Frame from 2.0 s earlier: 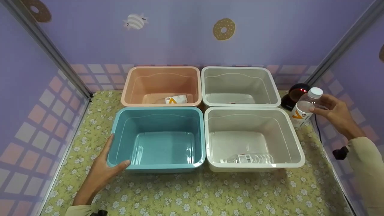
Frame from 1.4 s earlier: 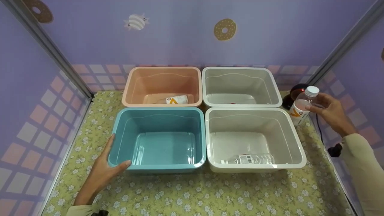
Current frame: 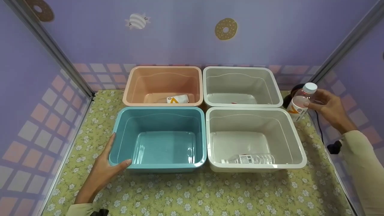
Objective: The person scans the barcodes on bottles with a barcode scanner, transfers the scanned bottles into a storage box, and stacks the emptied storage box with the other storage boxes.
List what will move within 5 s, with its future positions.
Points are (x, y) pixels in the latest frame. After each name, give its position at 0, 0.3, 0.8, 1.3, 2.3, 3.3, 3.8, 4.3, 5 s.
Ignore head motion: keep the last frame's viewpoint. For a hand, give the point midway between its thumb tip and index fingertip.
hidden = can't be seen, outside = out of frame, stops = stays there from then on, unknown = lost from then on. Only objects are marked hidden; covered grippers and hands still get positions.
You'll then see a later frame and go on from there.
clear bottle with white and orange label: (301, 103) (300, 101) (299, 100) (297, 99) (291, 97) (285, 95) (280, 94) (273, 92) (264, 91)
right hand: (303, 96) (303, 95) (302, 92) (297, 91) (288, 87) (276, 86) (270, 86) (263, 84) (254, 84)

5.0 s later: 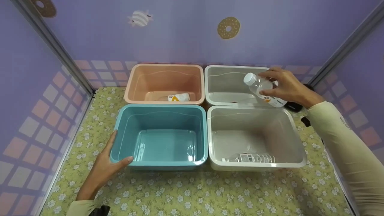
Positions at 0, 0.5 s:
clear bottle with white and orange label: (266, 91) (258, 90)
right hand: (256, 83) (248, 83)

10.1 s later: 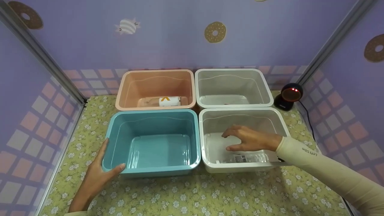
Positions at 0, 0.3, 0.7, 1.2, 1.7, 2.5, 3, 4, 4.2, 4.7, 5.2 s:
clear water bottle with red and white label: (244, 158) (244, 158) (244, 158) (244, 158) (243, 157) (243, 158) (238, 154) (231, 143) (230, 137) (237, 130) (246, 120)
right hand: (222, 141) (224, 144) (227, 148) (228, 153) (232, 158) (232, 157) (230, 152) (227, 136) (226, 131) (233, 121) (244, 110)

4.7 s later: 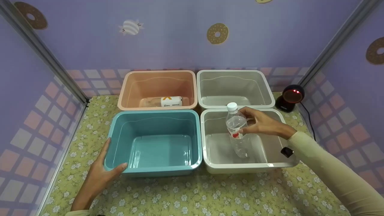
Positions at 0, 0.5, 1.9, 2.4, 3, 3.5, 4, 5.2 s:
clear water bottle with red and white label: (238, 131) (248, 121) (276, 96) (292, 88) (302, 89) (304, 96) (301, 102) (302, 112)
right hand: (235, 122) (246, 111) (278, 85) (296, 78) (308, 79) (307, 86) (301, 95) (299, 107)

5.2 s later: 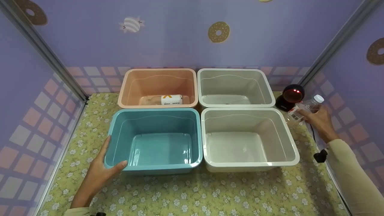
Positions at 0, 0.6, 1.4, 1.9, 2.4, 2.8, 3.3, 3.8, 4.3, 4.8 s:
clear water bottle with red and white label: (302, 111) (303, 112) (302, 113) (303, 114) (302, 116) (301, 117) (299, 116) (298, 111) (298, 102) (296, 99)
right hand: (299, 107) (297, 111) (296, 109) (299, 110) (300, 109) (298, 109) (295, 108) (295, 104) (295, 99) (297, 97)

